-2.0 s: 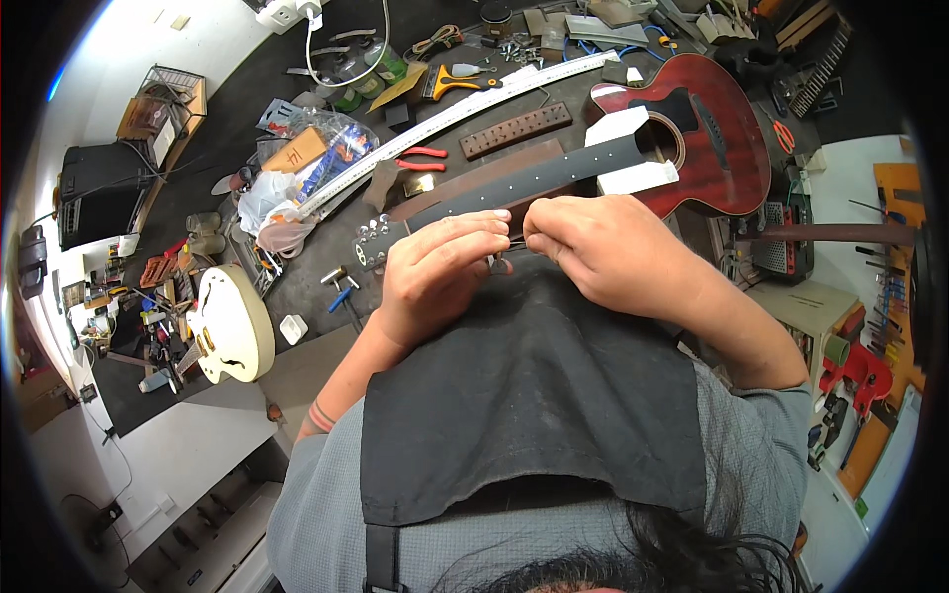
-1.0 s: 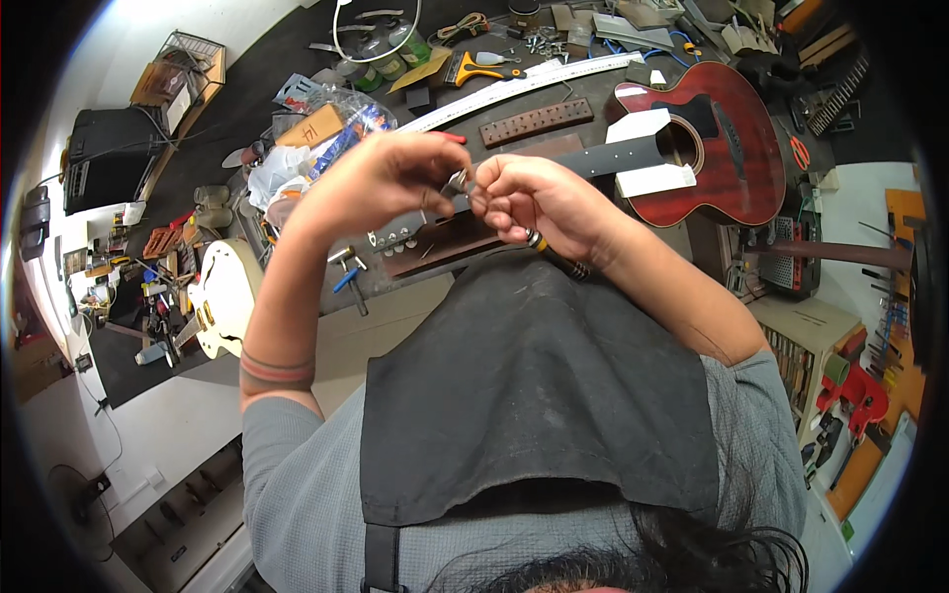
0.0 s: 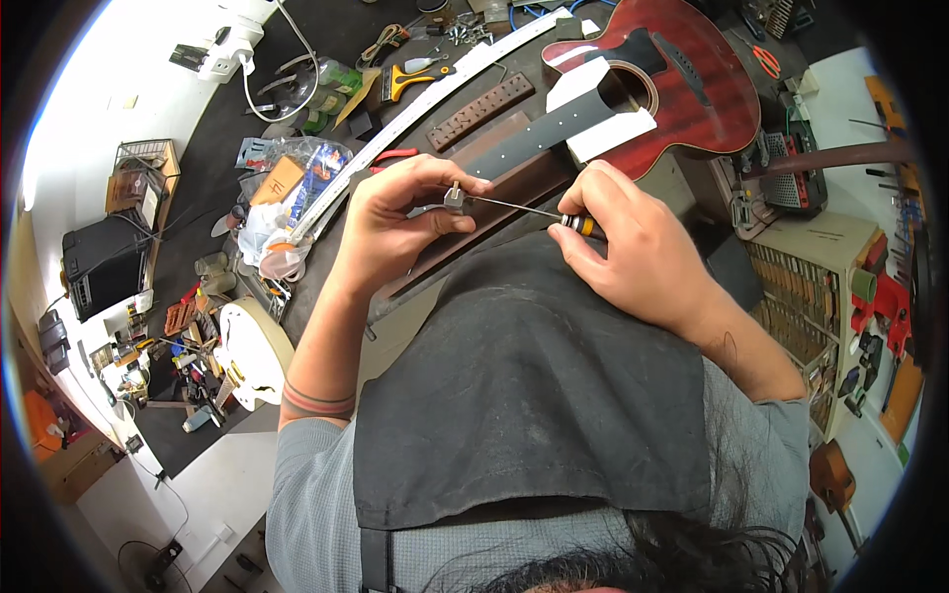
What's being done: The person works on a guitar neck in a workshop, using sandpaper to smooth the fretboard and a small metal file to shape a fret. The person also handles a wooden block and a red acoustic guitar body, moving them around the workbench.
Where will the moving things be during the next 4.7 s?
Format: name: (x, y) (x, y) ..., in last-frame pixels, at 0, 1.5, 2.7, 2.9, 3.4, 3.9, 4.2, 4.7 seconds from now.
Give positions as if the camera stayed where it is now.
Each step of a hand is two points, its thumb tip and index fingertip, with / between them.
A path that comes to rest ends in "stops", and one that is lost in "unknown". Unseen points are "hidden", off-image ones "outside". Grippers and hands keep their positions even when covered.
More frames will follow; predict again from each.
small metal file with black and yellow handle: (564, 219) (539, 213) (499, 248) (498, 252) (503, 258) (505, 261) (506, 258) (507, 252)
small fret-holding block: (455, 199) (435, 233) (432, 241) (434, 243) (449, 250) (461, 253) (470, 254) (459, 243)
left hand: (472, 227)/(475, 183) (459, 239)/(437, 198) (423, 251)/(423, 205) (426, 253)/(427, 210) (446, 257)/(449, 227) (463, 266)/(466, 228) (468, 265)/(468, 229) (455, 250)/(463, 223)
right hand: (562, 232)/(575, 209) (557, 212)/(581, 223) (524, 259)/(464, 231) (523, 262)/(464, 236) (517, 264)/(461, 233) (516, 264)/(470, 235) (517, 262)/(471, 233) (522, 260)/(467, 227)

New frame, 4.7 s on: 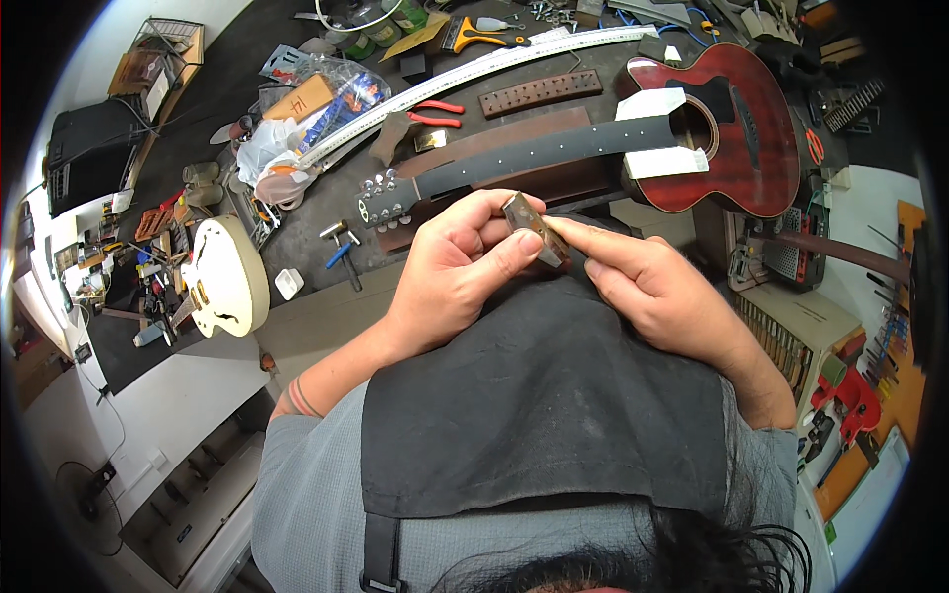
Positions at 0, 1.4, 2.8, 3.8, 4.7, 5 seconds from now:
small metal file with black and yellow handle: (581, 255) (620, 198) (571, 210) hidden hidden hidden
small fret-holding block: (535, 230) (522, 220) (506, 247) (497, 254) (511, 266) (514, 262)
left hand: (534, 237)/(541, 209) (517, 234)/(497, 208) (514, 268)/(473, 236) (514, 275)/(507, 237) (523, 286)/(516, 258) (524, 276)/(525, 248)
right hand: (593, 267)/(547, 216) (611, 225)/(595, 209) (545, 229)/(561, 241) (589, 290)/(539, 241) (595, 296)/(551, 261) (586, 292)/(554, 267)

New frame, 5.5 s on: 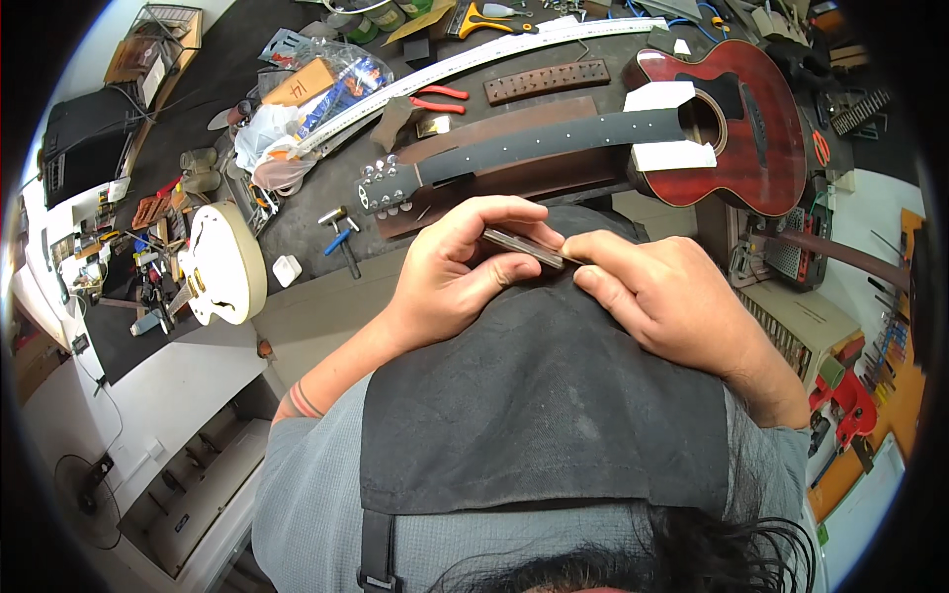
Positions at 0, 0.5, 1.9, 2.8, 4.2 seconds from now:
small fret-holding block: (523, 248) (529, 257) (541, 262) (534, 252) (538, 248)
left hand: (534, 264)/(538, 210) (531, 273)/(535, 246) (554, 280)/(547, 258) (541, 265)/(540, 246) (548, 259)/(544, 241)
right hand: (586, 276)/(581, 263) (600, 289)/(559, 246) (590, 289)/(594, 282) (582, 282)/(568, 251) (594, 274)/(595, 267)

